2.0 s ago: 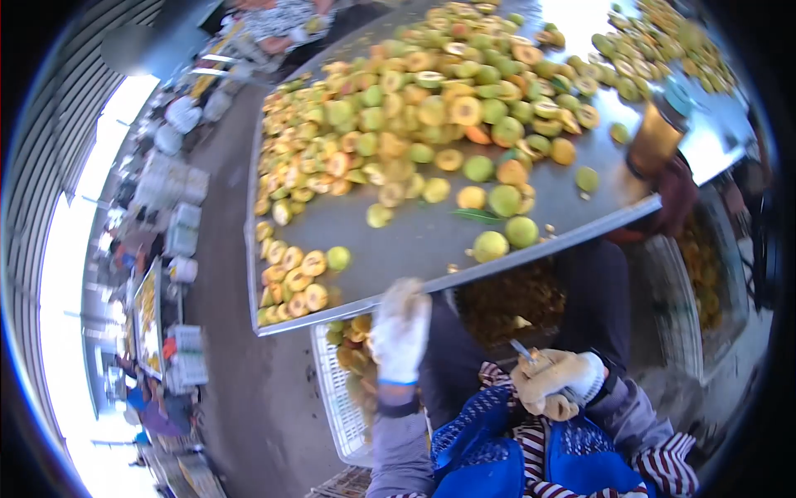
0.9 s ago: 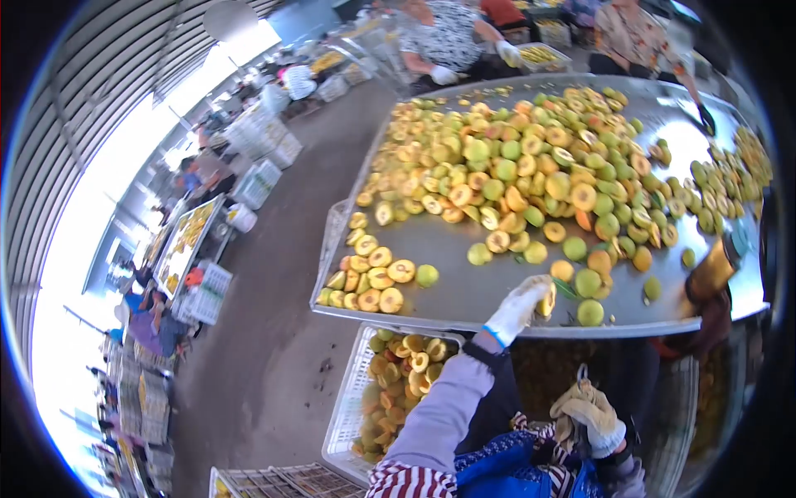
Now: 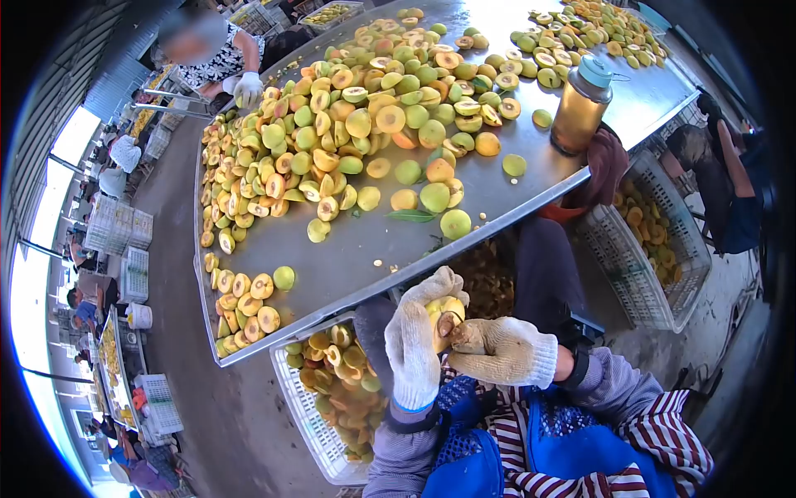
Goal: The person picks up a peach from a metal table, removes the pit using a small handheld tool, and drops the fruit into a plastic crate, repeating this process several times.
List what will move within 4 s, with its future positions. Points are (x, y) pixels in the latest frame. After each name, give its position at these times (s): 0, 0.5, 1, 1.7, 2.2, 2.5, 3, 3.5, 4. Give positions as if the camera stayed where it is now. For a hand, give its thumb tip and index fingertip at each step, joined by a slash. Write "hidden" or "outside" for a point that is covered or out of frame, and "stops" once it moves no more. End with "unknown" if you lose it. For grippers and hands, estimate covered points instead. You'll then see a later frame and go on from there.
small metal pitting tool: (450, 326) (478, 284) (447, 316) (457, 325) (459, 313) (463, 317) (468, 312) (482, 311) (501, 310)
yellow-green peach half: (444, 319) (452, 304) (442, 310) (455, 317) (462, 303) (467, 307) (471, 302) (491, 296) (499, 301)
left hand: (413, 304)/(447, 279) (462, 305)/(444, 277) (403, 301)/(425, 267) (423, 333)/(420, 274) (434, 304)/(437, 258) (439, 321)/(438, 268) (437, 308)/(445, 256) (478, 313)/(467, 264) (491, 288)/(493, 257)
right hand: (452, 363)/(447, 359) (473, 328)/(463, 316) (455, 357)/(447, 345) (462, 361)/(460, 369) (463, 351)/(467, 368) (466, 351)/(464, 367) (470, 352)/(481, 371) (488, 358)/(491, 376) (502, 352)/(510, 373)

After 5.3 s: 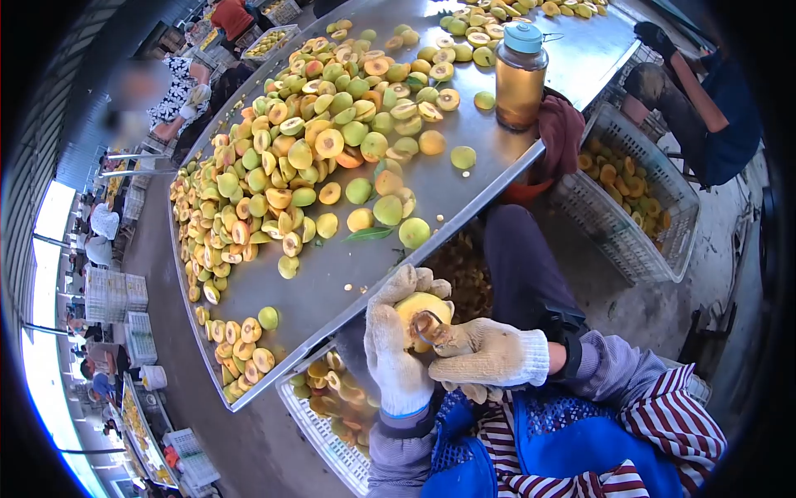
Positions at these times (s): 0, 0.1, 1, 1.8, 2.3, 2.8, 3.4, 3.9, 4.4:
small metal pitting tool: (428, 327) (427, 327) (442, 337) (445, 341) (440, 347) (418, 337) (434, 297) (415, 307) (396, 319)
yellow-green peach half: (423, 319) (419, 318) (433, 316) (450, 320) (441, 333) (331, 362) hidden hidden hidden
yellow-green peach half: (388, 209) (388, 209) (388, 209) (388, 209) (388, 209) (388, 209) (379, 242) (367, 287) (386, 309)
left hand: (376, 313)/(403, 274) (376, 309)/(400, 274) (419, 338)/(420, 283) (429, 333)/(447, 290) (389, 323)/(432, 299) (298, 352)/(318, 336) (398, 218)/(388, 204) (367, 277)/(365, 254) (338, 296)/(375, 269)
right hand: (432, 368)/(454, 382) (431, 366)/(444, 376) (443, 380)/(458, 397) (459, 365)/(456, 381) (462, 364)/(445, 380) (432, 367)/(444, 388) (436, 329)/(450, 341) (413, 342)/(417, 339) (410, 351)/(414, 342)

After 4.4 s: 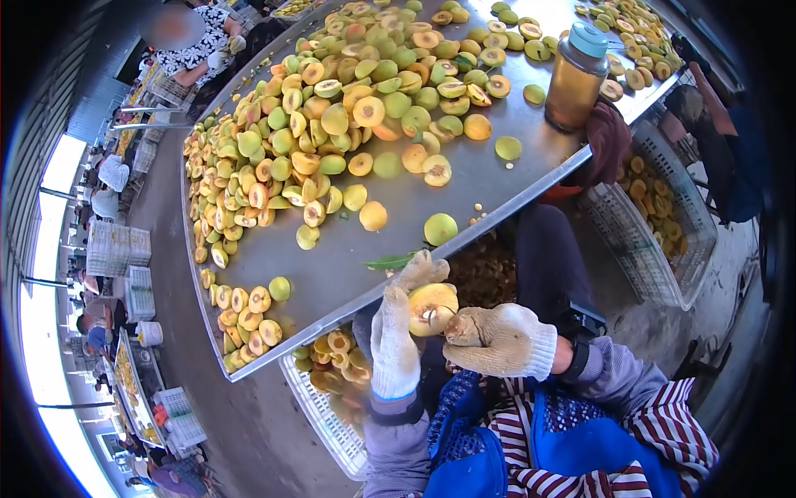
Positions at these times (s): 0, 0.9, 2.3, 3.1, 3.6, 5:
small metal pitting tool: (437, 316) (459, 331) (461, 324) (462, 326) (477, 348) (484, 356)
yellow-green peach half: (432, 308) (458, 324) (457, 317) (454, 320) (476, 326) (491, 338)
left hand: (384, 290)/(420, 260) (426, 282)/(471, 279) (422, 315)/(456, 273) (418, 310)/(449, 276) (462, 318)/(478, 291) (485, 334)/(498, 304)
right hand: (450, 353)/(451, 342) (468, 367)/(466, 362) (469, 359)/(468, 370) (468, 361)/(462, 360) (479, 384)/(488, 399) (488, 382)/(484, 390)

